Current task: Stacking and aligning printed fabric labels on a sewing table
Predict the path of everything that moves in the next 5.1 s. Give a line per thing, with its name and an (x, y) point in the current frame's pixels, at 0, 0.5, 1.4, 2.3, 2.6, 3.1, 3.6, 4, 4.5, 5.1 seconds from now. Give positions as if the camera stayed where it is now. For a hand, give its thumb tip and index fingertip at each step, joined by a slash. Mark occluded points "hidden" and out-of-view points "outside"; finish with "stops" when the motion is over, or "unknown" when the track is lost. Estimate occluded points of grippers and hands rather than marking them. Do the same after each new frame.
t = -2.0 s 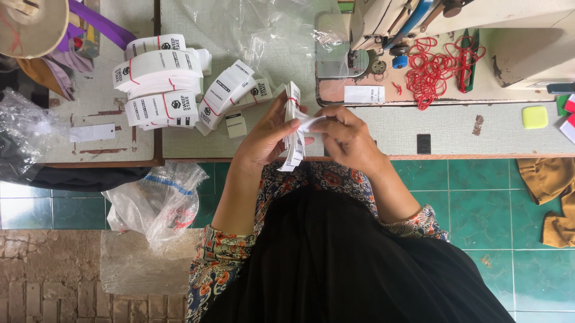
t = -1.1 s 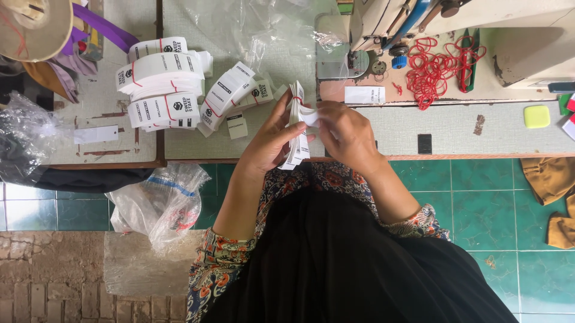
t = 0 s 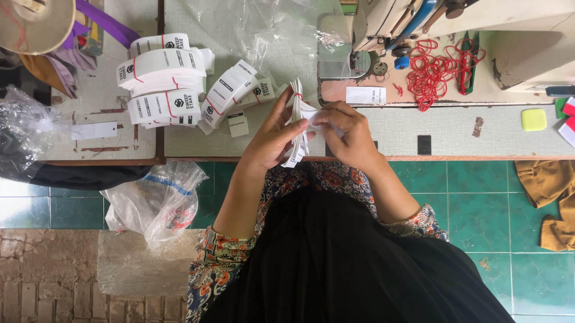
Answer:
bundle of white printed labels with red rubber band: (299, 124) (295, 123) (295, 124) (296, 123) (294, 120) (292, 119) (298, 114) stops
left hand: (308, 122)/(293, 85) (301, 121)/(284, 86) (302, 122)/(290, 89) (303, 119)/(293, 87) (300, 116)/(290, 86) (301, 115)/(291, 84) (305, 108)/(294, 80) (301, 108)/(290, 80) (301, 107)/(293, 78) (296, 111)/(288, 85)
right hand: (325, 121)/(314, 125) (310, 131)/(308, 125) (322, 124)/(318, 116) (320, 122)/(308, 119) (295, 143)/(301, 120) (318, 117)/(310, 114) (302, 128)/(309, 110) (299, 124)/(305, 109) (321, 109)/(317, 102) (312, 113)/(307, 108)

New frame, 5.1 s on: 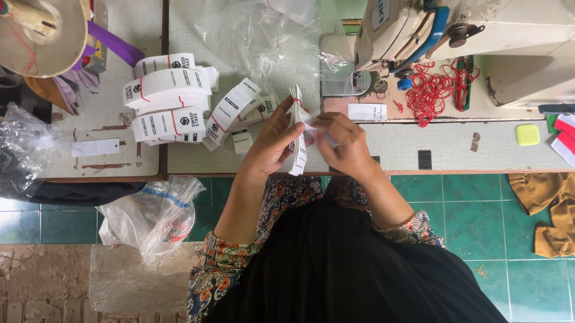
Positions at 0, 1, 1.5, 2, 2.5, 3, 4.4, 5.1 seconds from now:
left hand: (300, 127)/(291, 101) (300, 127)/(284, 91) (304, 131)/(286, 93) (306, 135)/(290, 94) (307, 138)/(293, 95) stops
right hand: (316, 130)/(311, 126) (303, 146)/(303, 131) (305, 148)/(307, 134) (309, 141)/(308, 137) (310, 141)/(307, 141) (321, 132)/(319, 125) (315, 135)/(307, 136) (305, 151)/(305, 140)

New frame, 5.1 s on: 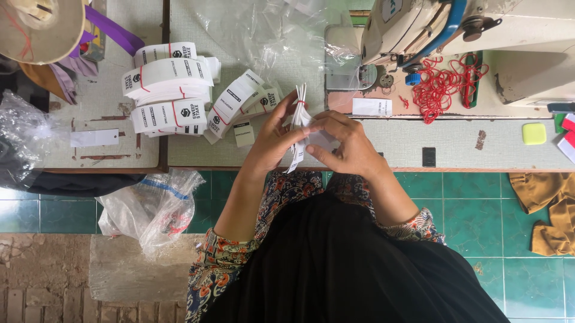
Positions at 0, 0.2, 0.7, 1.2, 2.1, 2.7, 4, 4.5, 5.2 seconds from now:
left hand: (309, 133)/(296, 89) (308, 133)/(295, 90) (307, 127)/(295, 89) (300, 127)/(299, 100) (300, 122)/(298, 101) stops
right hand: (310, 143)/(309, 132) (317, 135)/(311, 130) (308, 139)/(311, 130) (323, 125)/(312, 125) (302, 146)/(310, 125) (315, 125)/(307, 119) (305, 142)/(309, 128) (321, 127)/(319, 121) (316, 127)/(313, 121)

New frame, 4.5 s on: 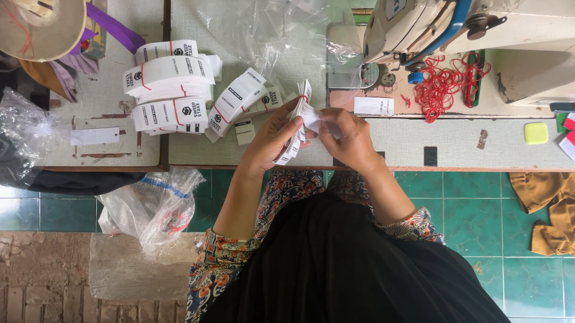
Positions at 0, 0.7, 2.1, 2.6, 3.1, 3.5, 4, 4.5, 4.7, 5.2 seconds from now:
right hand: (322, 124)/(320, 118) (317, 124)/(314, 119) (305, 135)/(304, 126) (320, 123)/(313, 125) (297, 157)/(303, 121) (294, 160)/(301, 121) (318, 123)/(308, 118) (303, 143)/(305, 127) stops

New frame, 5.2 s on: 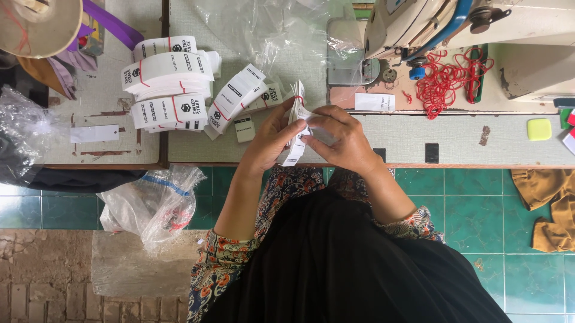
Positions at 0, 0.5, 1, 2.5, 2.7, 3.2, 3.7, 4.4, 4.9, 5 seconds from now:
left hand: (304, 121)/(297, 97) (297, 126)/(298, 102) (297, 123)/(299, 102) (291, 124)/(293, 106) (295, 122)/(297, 104) (299, 120)/(298, 102) stops
right hand: (305, 136)/(308, 125) (308, 133)/(307, 132) (319, 121)/(308, 121) (313, 125)/(308, 125) (320, 122)/(314, 114) (316, 123)/(313, 119) (297, 150)/(302, 124) (311, 124)/(305, 121) (318, 126)/(310, 128) (316, 127)/(307, 128)

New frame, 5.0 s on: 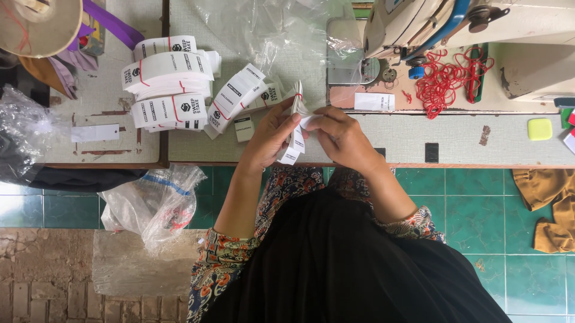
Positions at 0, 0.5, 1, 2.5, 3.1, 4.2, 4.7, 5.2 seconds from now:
left hand: (299, 116)/(295, 100) (297, 113)/(289, 98) (296, 117)/(289, 100) (301, 122)/(294, 102) (304, 124)/(295, 98) (309, 134)/(291, 95) stops
right hand: (317, 127)/(307, 128) (303, 149)/(305, 132) (311, 137)/(311, 137) (313, 122)/(305, 116) (318, 128)/(307, 129) (302, 148)/(308, 127) (307, 153)/(311, 128) (308, 153)/(309, 130)

